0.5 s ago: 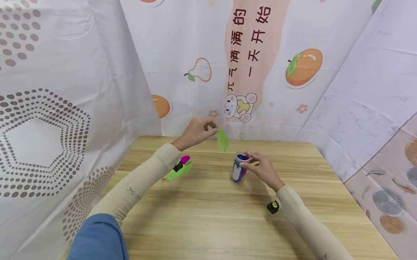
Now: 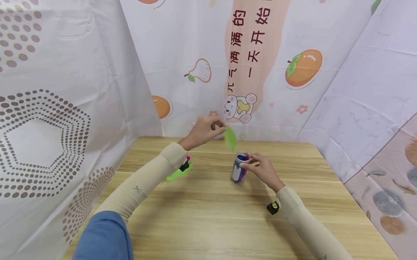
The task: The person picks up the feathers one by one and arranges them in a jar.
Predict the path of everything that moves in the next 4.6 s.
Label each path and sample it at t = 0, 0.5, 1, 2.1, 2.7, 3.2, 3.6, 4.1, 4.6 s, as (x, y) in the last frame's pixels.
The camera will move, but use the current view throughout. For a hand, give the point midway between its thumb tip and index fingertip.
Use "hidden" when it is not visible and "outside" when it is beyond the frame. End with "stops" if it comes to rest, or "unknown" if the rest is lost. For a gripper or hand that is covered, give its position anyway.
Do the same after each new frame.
green feather: (230, 138) (238, 143) (240, 151) (238, 165) stops
left hand: (224, 129) (233, 134) (237, 142) (239, 156) (226, 155) (211, 157) (204, 161) (190, 165) (182, 169)

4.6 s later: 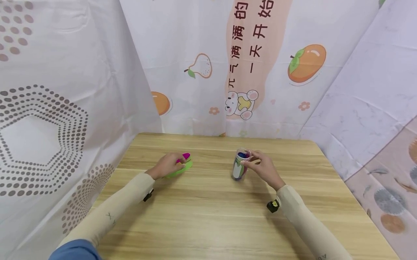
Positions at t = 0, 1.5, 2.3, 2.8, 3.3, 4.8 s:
long green feather: (180, 170) (179, 170) (178, 171) (177, 171) (177, 170) (188, 157)
left hand: (182, 166) (178, 170) (176, 172) (177, 166) (178, 164) (185, 148)

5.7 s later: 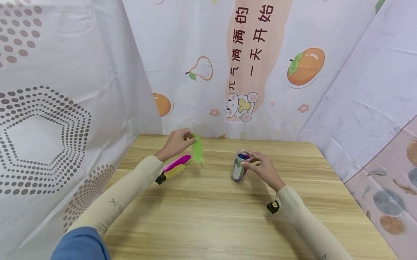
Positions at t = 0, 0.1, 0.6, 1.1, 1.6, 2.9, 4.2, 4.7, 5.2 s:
long green feather: (198, 150) (199, 148) (205, 146) (214, 143) (226, 137) (243, 145) (243, 158) stops
left hand: (194, 140) (196, 139) (202, 136) (212, 132) (222, 127) (241, 135) (245, 152) stops

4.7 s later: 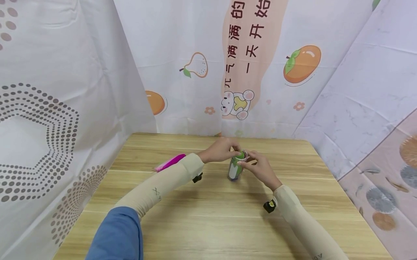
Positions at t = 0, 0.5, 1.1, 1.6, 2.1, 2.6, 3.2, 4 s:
left hand: (241, 155) (243, 153) (233, 150) (212, 149) (194, 153) (182, 160) (171, 167) (170, 171)

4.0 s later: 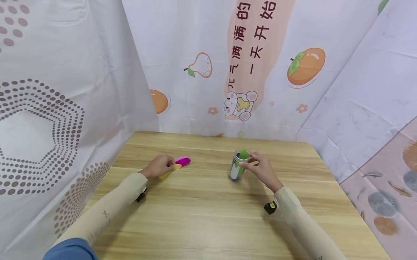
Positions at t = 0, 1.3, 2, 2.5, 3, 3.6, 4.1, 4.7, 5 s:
yellow feather: (171, 171) (174, 169) (182, 165) (188, 162) (195, 158) (203, 153) (211, 149) (222, 146) (224, 144)
left hand: (172, 170) (176, 161) (182, 155) (187, 152) (193, 148) (201, 143) (209, 140) (220, 137) (223, 135)

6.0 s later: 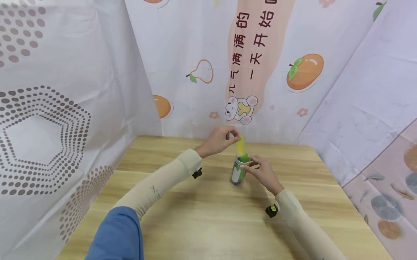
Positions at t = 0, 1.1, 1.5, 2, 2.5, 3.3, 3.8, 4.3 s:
yellow feather: (240, 147) (239, 164) hidden hidden hidden hidden hidden hidden
left hand: (240, 139) (244, 159) (245, 159) (233, 153) (218, 153) (198, 158) (189, 162) (179, 164)

